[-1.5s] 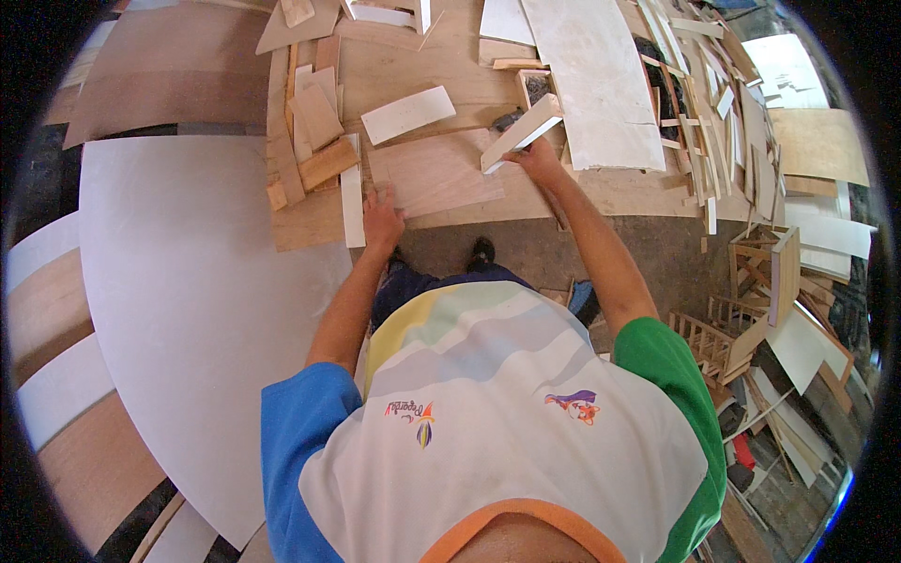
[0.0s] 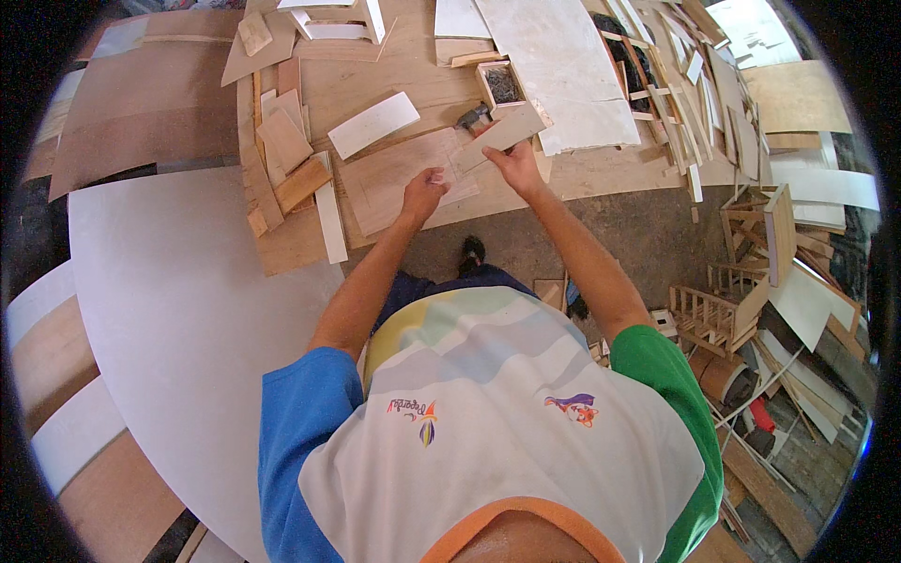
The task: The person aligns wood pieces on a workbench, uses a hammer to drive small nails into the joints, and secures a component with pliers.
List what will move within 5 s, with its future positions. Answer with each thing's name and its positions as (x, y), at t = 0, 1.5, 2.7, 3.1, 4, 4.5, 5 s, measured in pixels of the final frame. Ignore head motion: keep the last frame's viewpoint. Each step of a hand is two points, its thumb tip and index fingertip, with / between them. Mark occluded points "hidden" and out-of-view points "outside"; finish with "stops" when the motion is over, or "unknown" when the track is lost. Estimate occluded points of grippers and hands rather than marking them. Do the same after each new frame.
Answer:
white tapered wooden assembly: (500, 137) (490, 170) (495, 149) (491, 141) (483, 142) stops
left hand: (448, 187)/(441, 172) (452, 164)/(461, 126) (462, 161)/(459, 149) (453, 189)/(444, 162) (456, 195)/(446, 163) unknown
right hand: (484, 150)/(483, 132) (475, 156)/(472, 166) (475, 174)/(474, 147) (469, 175)/(466, 156) stops

